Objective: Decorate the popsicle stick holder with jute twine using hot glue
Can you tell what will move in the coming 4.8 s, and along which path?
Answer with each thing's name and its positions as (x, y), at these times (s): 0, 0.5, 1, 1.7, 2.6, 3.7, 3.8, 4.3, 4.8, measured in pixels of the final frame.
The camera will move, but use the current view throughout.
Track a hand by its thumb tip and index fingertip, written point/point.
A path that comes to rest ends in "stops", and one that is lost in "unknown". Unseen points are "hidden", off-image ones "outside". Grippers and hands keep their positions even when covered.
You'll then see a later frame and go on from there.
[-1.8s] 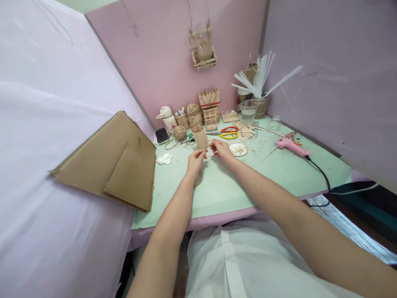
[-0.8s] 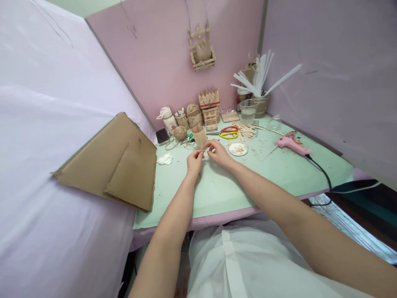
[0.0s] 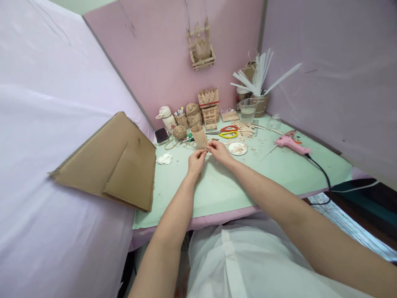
left hand: (205, 152)/(208, 152) (206, 152)/(207, 155) (203, 152)/(204, 154) (203, 150)/(203, 151) (204, 152)/(202, 151) stops

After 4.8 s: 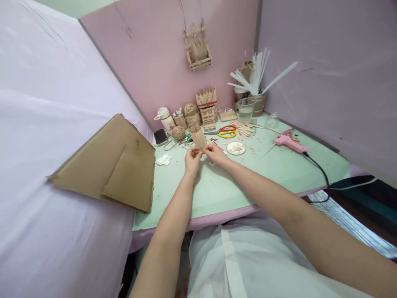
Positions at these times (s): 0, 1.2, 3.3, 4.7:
jute twine strand: (202, 151) (208, 153) (183, 112) (199, 140)
left hand: (203, 152)/(199, 149) (208, 155)/(207, 158) (177, 117)/(180, 119) (195, 143)/(196, 145)
right hand: (204, 150)/(204, 153) (209, 146)/(209, 149) (191, 108)/(192, 110) (206, 138)/(206, 141)

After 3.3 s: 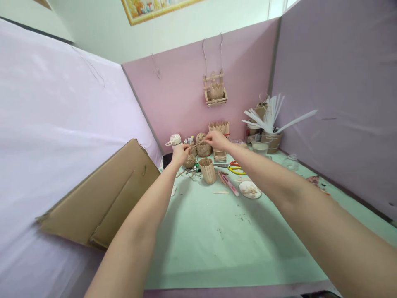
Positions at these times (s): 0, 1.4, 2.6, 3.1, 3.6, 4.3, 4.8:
jute twine strand: (197, 144) (210, 174) (212, 176) (212, 175) (203, 157) (192, 185) (200, 190)
left hand: (190, 148)/(193, 150) (205, 177)/(206, 179) (210, 171)/(210, 177) (212, 169)/(210, 178) (191, 156)/(190, 160) (182, 189)/(178, 188) (200, 190)/(200, 185)
right hand: (205, 141)/(205, 143) (218, 174)/(217, 176) (214, 175)/(215, 180) (214, 175)/(215, 180) (215, 152)/(214, 156) (197, 176)/(194, 180) (204, 185)/(203, 188)

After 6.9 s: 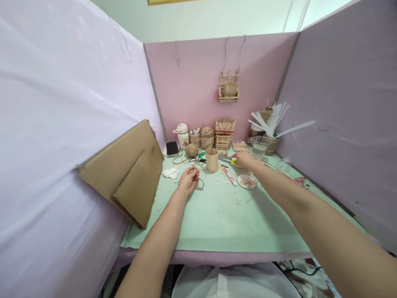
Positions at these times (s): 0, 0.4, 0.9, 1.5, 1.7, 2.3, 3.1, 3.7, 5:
red and yellow scissors: (233, 161) (248, 173) (220, 192) (213, 189) (214, 189) (237, 165) (247, 166) stops
jute twine strand: (199, 174) (199, 176) (198, 174) (197, 175) (198, 175) (205, 176) (215, 179) (218, 176) (211, 169)
jute twine strand: hidden hidden hidden hidden hidden hidden hidden (219, 182) (211, 178)
left hand: (198, 168)/(195, 168) (199, 167)/(197, 168) (199, 167)/(195, 168) (200, 168)/(197, 169) (200, 168)/(196, 169) (206, 174)/(203, 172) (214, 177)/(213, 178) (217, 180)/(215, 183) (193, 170)/(194, 172)
right hand: (238, 162)/(238, 159) (239, 172)/(240, 175) (213, 182)/(217, 198) (204, 181)/(211, 194) (205, 183)/(212, 197) (239, 166)/(242, 166) (216, 172)/(218, 174) (225, 166)/(226, 168) (231, 165)/(231, 171)

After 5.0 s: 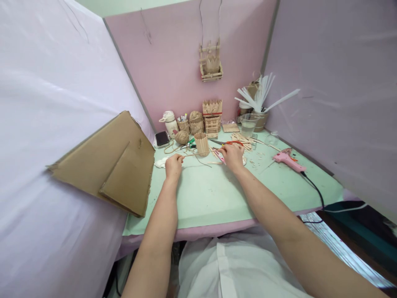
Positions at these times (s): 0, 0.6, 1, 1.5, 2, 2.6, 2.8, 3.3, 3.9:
round popsicle stick holder: (202, 144) (202, 144) (202, 144) (202, 144) (202, 144) (195, 160) stops
jute twine strand: (200, 153) (201, 152) (201, 144) (201, 131) (202, 143) (195, 160) (195, 162) (194, 158) (194, 163)
left hand: (182, 157)/(184, 159) (180, 157)/(183, 157) (180, 150)/(183, 150) (185, 132)/(188, 133) unknown
right hand: (219, 146)/(220, 152) (224, 146)/(221, 150) (224, 140)/(222, 144) (217, 126)/(215, 130) (209, 142)/(208, 146) (205, 162)/(204, 164) (205, 164)/(204, 167) (206, 158)/(205, 162) (201, 163)/(202, 166)

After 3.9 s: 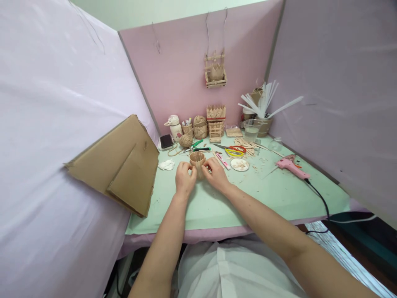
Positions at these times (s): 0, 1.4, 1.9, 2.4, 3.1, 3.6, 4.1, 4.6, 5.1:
red and yellow scissors: (233, 151) (233, 151) (233, 151) (233, 151) (233, 151) (233, 151) (233, 151) (229, 149) (223, 158)
jute twine strand: (197, 166) (200, 166) (200, 166) (200, 167) (201, 167) (196, 157) (186, 171) (188, 174) (188, 174)
left hand: (193, 167)/(193, 171) (196, 169)/(198, 172) (198, 168)/(193, 163) (197, 168)/(194, 163) (197, 167)/(198, 167) (186, 159)/(183, 161) (180, 160)/(178, 159) (187, 161)/(185, 163) (186, 162)/(185, 161)
right hand: (204, 166)/(205, 169) (205, 165)/(206, 167) (205, 165)/(208, 167) (205, 165)/(209, 166) (205, 165)/(209, 165) (212, 157)/(213, 158) (230, 147)/(230, 146) (232, 152)/(234, 151) (223, 163)/(223, 159)

